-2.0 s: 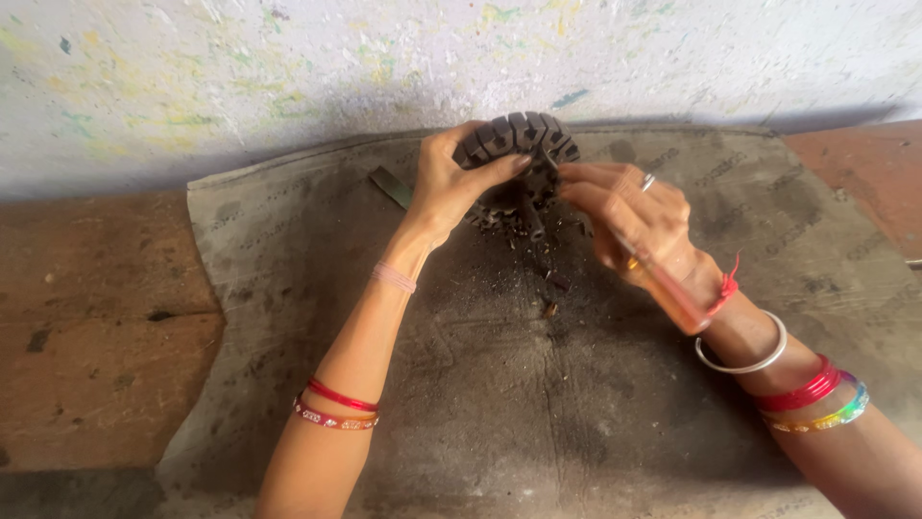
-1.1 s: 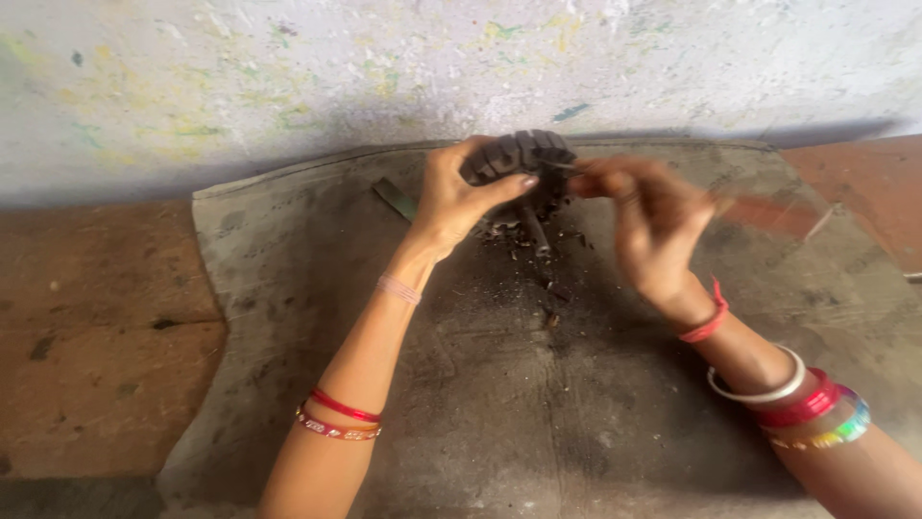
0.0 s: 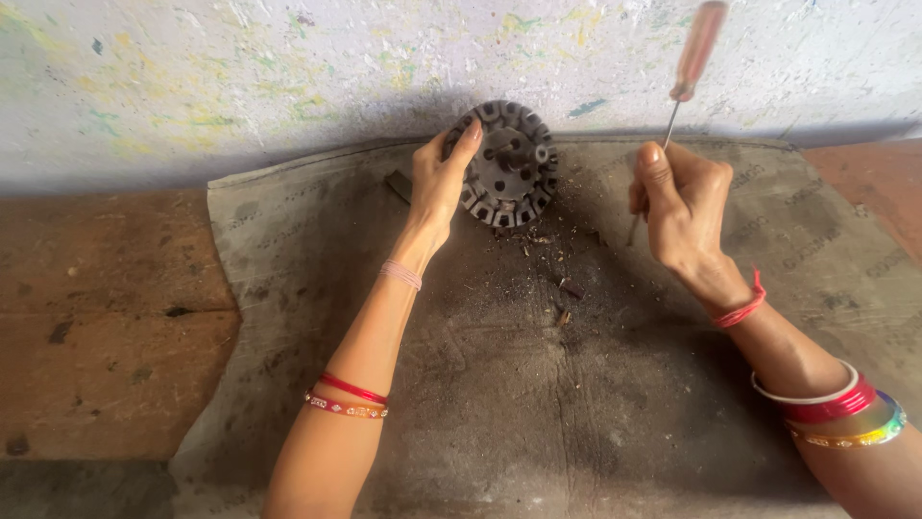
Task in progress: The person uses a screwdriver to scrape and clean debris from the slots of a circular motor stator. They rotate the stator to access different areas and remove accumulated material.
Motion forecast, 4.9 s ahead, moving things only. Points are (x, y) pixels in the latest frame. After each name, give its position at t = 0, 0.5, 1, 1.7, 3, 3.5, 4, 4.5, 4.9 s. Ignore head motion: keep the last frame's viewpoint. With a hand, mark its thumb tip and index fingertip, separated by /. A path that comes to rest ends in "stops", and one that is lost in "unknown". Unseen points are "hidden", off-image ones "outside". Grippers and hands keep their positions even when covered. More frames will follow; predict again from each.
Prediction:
dark slotted motor stator with shaft: (506, 163) (508, 179) (529, 183) stops
screwdriver with red-orange handle: (671, 123) (610, 182) (598, 177) (645, 214) stops
left hand: (476, 132)/(481, 154) (461, 142)/(474, 159) (499, 155)/(493, 179) (504, 157)/(477, 184) (536, 209)/(534, 201) (533, 200)/(538, 196) (525, 219)/(533, 203) (530, 207)/(534, 199) (533, 201)/(534, 196)
right hand: (654, 145)/(636, 189) (611, 186)/(639, 210) (605, 181)/(597, 180) (557, 226)/(531, 204) (562, 227)/(560, 208) (556, 225)/(557, 216) (563, 211)/(566, 206) (563, 214)/(563, 208) (571, 199)/(568, 197)

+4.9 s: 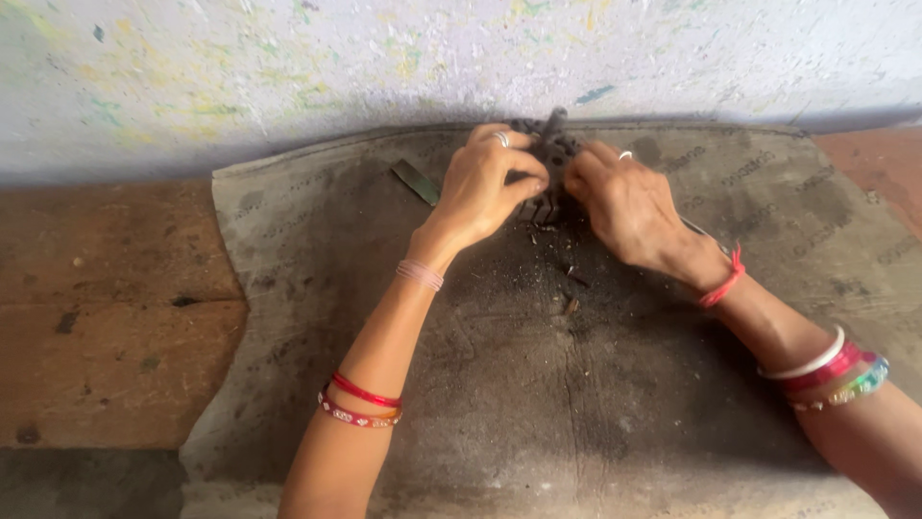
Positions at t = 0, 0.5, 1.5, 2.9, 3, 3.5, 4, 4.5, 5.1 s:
left hand: (541, 190)/(542, 186) (544, 194)/(543, 188) (536, 237)/(551, 186) (541, 236)/(549, 193) (540, 235)/(550, 190) (539, 229)/(555, 184) (546, 216)/(540, 155) (546, 215)/(537, 156) (538, 216)/(537, 158)
right hand: (579, 188)/(576, 186) (604, 177)/(596, 166) (559, 230)/(575, 213) (562, 215)/(563, 196) (567, 211)/(566, 199) (575, 211)/(566, 193) (586, 197)/(593, 182) (592, 188)/(585, 196) (600, 184)/(597, 183)

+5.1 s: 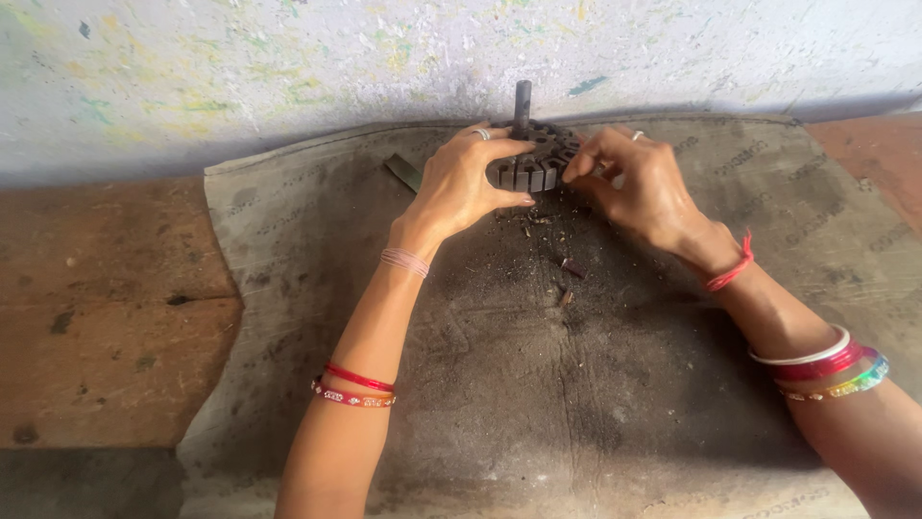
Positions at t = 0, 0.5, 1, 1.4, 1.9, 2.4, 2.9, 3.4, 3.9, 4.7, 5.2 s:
dark slotted motor stator with shaft: (529, 156) (528, 156) (528, 156) (531, 155) (531, 155) (530, 156) (524, 154) (520, 135) (512, 148) (525, 174) (526, 181)
left hand: (531, 208)/(529, 149) (528, 203)/(529, 146) (530, 204)/(523, 152) (533, 202)/(528, 151) (533, 201)/(528, 152) (535, 204)/(526, 150) (529, 206)/(527, 150) (525, 153)/(516, 123) (501, 110)/(496, 115) (535, 171)/(533, 129) (524, 199)/(529, 149)
right hand: (592, 174)/(588, 172) (559, 220)/(555, 224) (588, 194)/(590, 181) (586, 187)/(589, 165) (551, 230)/(549, 215) (601, 161)/(590, 182) (604, 138)/(579, 144) (592, 148)/(575, 157) (593, 61)/(571, 80) (610, 63)/(589, 79) (597, 77)/(584, 94)

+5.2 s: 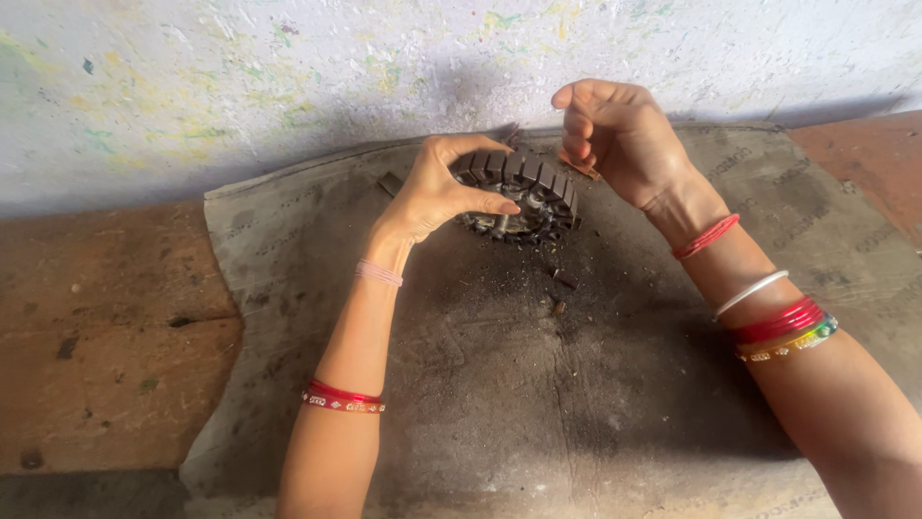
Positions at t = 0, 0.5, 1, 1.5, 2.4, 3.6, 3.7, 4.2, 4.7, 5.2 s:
dark slotted motor stator with shaft: (514, 195) (511, 196) (517, 197) (519, 196) (518, 197) (539, 187) (544, 161) (540, 157) (531, 170) (528, 175)
left hand: (513, 212)/(515, 163) (501, 215)/(507, 164) (512, 216)/(518, 162) (518, 209)/(518, 161) (520, 206)/(523, 168) (555, 183)/(528, 140) (606, 200)/(547, 147) (552, 205)/(528, 134) (519, 202)/(521, 168) (531, 210)/(535, 151)
right hand: (577, 94)/(564, 110) (622, 75)/(630, 130) (576, 134)/(579, 155) (578, 145)/(574, 161) (573, 92)/(568, 120) (599, 71)/(573, 80) (602, 71)/(576, 76) (600, 83)/(578, 86) (606, 149)/(599, 159) (580, 186)/(565, 198)

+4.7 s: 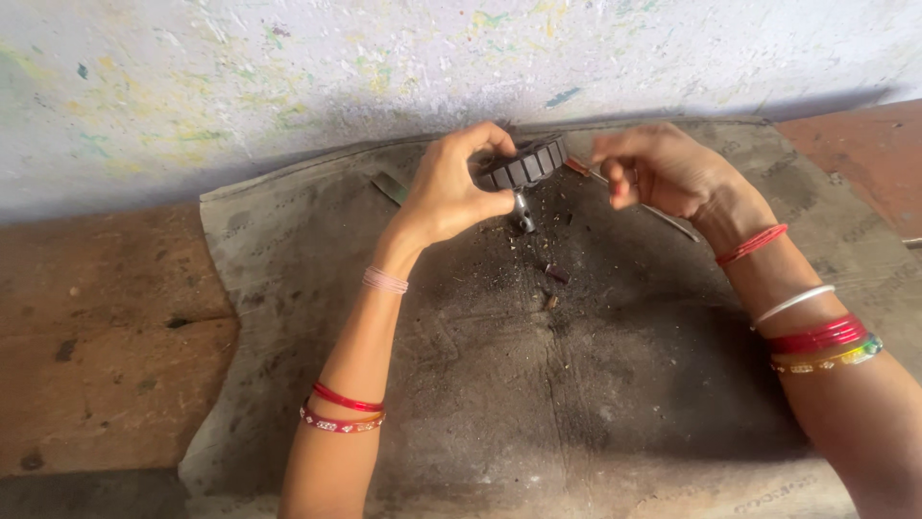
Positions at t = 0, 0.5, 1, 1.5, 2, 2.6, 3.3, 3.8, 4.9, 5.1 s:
dark slotted motor stator with shaft: (521, 166) (519, 170) (512, 174) (508, 177) (504, 179) (509, 174) stops
left hand: (511, 198)/(512, 164) (523, 205)/(526, 146) (499, 219)/(521, 159) (490, 230)/(518, 159) (489, 227)/(513, 158) (500, 220)/(508, 156) (515, 200)/(515, 154) (515, 203)/(517, 156) (518, 217)/(518, 155) (518, 217)/(517, 155)
right hand: (596, 144)/(589, 154) (571, 181)/(556, 192) (568, 181)/(561, 195) (552, 186)/(538, 203) (559, 184)/(551, 199) (558, 203)/(545, 197) (562, 203)/(561, 194) (550, 185)/(548, 185) (559, 184)/(552, 201) (556, 180)/(547, 200)

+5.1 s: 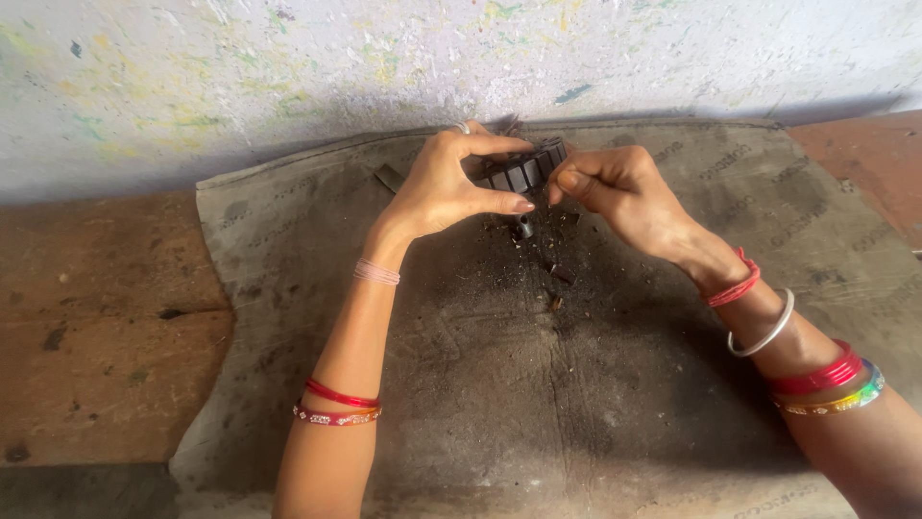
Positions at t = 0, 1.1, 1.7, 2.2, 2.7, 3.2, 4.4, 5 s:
screwdriver with red-orange handle: (633, 193) (633, 193) (633, 193) (633, 193) (629, 183) (707, 95) (656, 187) (565, 291)
left hand: (524, 216)/(526, 152) (514, 220)/(520, 152) (511, 220)/(520, 157) (501, 233)/(493, 182) (510, 221)/(499, 171) (489, 224)/(499, 168) (502, 228)/(499, 170) (493, 221)/(497, 171)
right hand: (565, 179)/(554, 199) (606, 195)/(592, 211) (584, 241)/(577, 253) (563, 210)/(561, 207) (626, 175)/(617, 166) (689, 103)/(676, 107) (632, 168)/(649, 171) (563, 376)/(552, 290)

